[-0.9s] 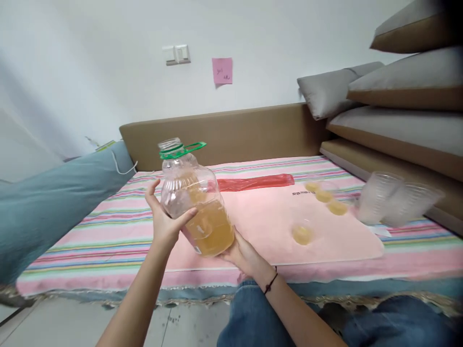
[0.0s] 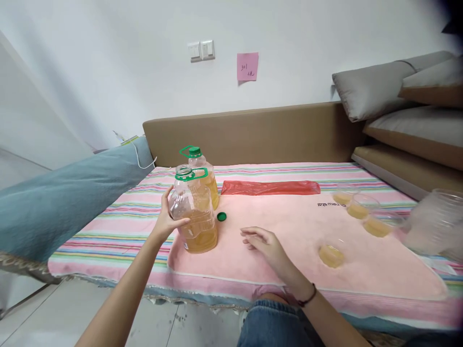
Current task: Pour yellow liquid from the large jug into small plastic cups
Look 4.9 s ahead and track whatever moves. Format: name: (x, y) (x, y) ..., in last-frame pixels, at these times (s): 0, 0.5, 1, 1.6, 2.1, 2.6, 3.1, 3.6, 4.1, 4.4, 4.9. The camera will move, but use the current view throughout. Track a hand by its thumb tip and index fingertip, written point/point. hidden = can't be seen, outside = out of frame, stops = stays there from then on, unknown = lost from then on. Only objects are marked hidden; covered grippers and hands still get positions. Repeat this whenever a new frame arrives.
large open clear jug with green handle: (194, 212) (253, 222) stops
small plastic cup of yellow liquid: (333, 253) (333, 253) (335, 248) (359, 240) (412, 239) (416, 235) (422, 237) stops
empty clear plastic cup: hidden hidden hidden hidden hidden hidden hidden (458, 193) outside (459, 194) (452, 233)
empty clear plastic cup: hidden hidden hidden hidden hidden hidden hidden (454, 198) (459, 201) (460, 203) (462, 249)
left hand: (191, 219)/(174, 186) (196, 217)/(159, 195) (341, 266)/(319, 239) (368, 251)/(352, 231) (420, 251)/(400, 230) (418, 247)/(399, 223) (395, 231)/(395, 215) outside/(430, 189) outside/(430, 176) outside/(424, 164) outside/(404, 191)
right hand: (245, 236)/(242, 231) (402, 239)/(381, 229) (367, 260)/(351, 253) (394, 260)/(379, 250) (441, 259)/(425, 245) (428, 253)/(420, 242) (450, 256)/(443, 249) outside/(460, 253) outside/(460, 253) outside outside

